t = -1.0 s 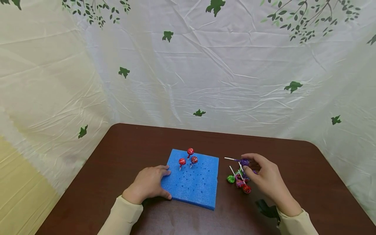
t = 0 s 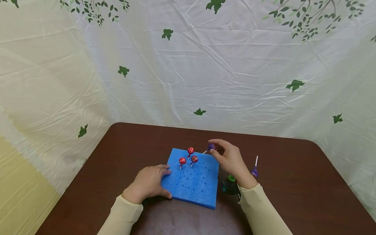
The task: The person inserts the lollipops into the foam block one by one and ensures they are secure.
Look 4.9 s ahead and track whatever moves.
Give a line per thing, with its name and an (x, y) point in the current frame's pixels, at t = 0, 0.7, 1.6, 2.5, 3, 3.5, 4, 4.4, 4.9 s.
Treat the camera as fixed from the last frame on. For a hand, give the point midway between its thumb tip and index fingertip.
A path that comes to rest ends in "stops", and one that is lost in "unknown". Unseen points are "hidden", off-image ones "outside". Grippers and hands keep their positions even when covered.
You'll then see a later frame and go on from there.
purple lollipop: (211, 148) (204, 151) (202, 155) stops
right hand: (216, 145) (208, 149) (205, 153) (205, 154) (205, 154) (206, 154) (207, 153) (211, 151) (226, 150)

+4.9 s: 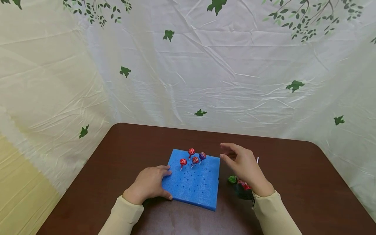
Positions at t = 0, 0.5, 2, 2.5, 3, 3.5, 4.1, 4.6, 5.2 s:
purple lollipop: (255, 175) (255, 175) (254, 173) (256, 166) (257, 159) (244, 153) (226, 147) (217, 151) (211, 154)
right hand: (226, 150) (251, 156) (256, 171) (258, 164) (258, 158) (247, 152) (228, 145) (221, 148) (215, 151)

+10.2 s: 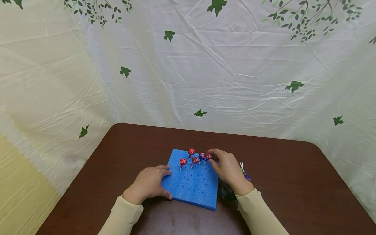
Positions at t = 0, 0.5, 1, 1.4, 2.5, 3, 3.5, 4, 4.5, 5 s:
purple lollipop: (248, 178) (248, 178) (248, 178) (248, 178) (248, 178) (248, 178) (248, 176) (250, 175) (253, 170) (255, 163)
right hand: (214, 155) (215, 155) (218, 153) (223, 150) (253, 168) (252, 171) (251, 172) (252, 173) (256, 168) (258, 163)

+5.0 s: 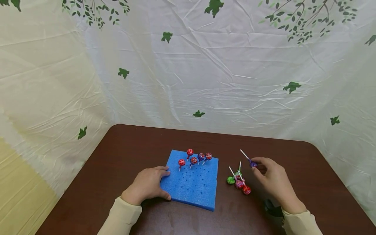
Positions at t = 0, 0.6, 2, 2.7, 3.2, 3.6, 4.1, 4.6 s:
purple lollipop: (253, 164) (248, 160) (204, 155) (193, 163) (189, 167) (188, 168) (187, 170) (186, 170)
right hand: (257, 163) (252, 159) (208, 155) (197, 163) (194, 166) (193, 167) stops

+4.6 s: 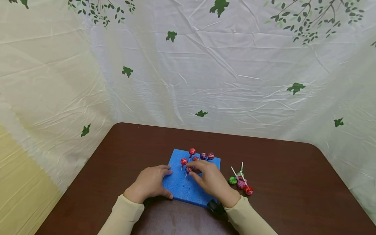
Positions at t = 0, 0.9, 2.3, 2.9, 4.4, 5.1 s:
red lollipop: (248, 191) (248, 191) (248, 191) (248, 191) (249, 190) (254, 176)
right hand: (194, 168) (193, 169) (204, 163) (245, 160) (249, 185) (255, 172)

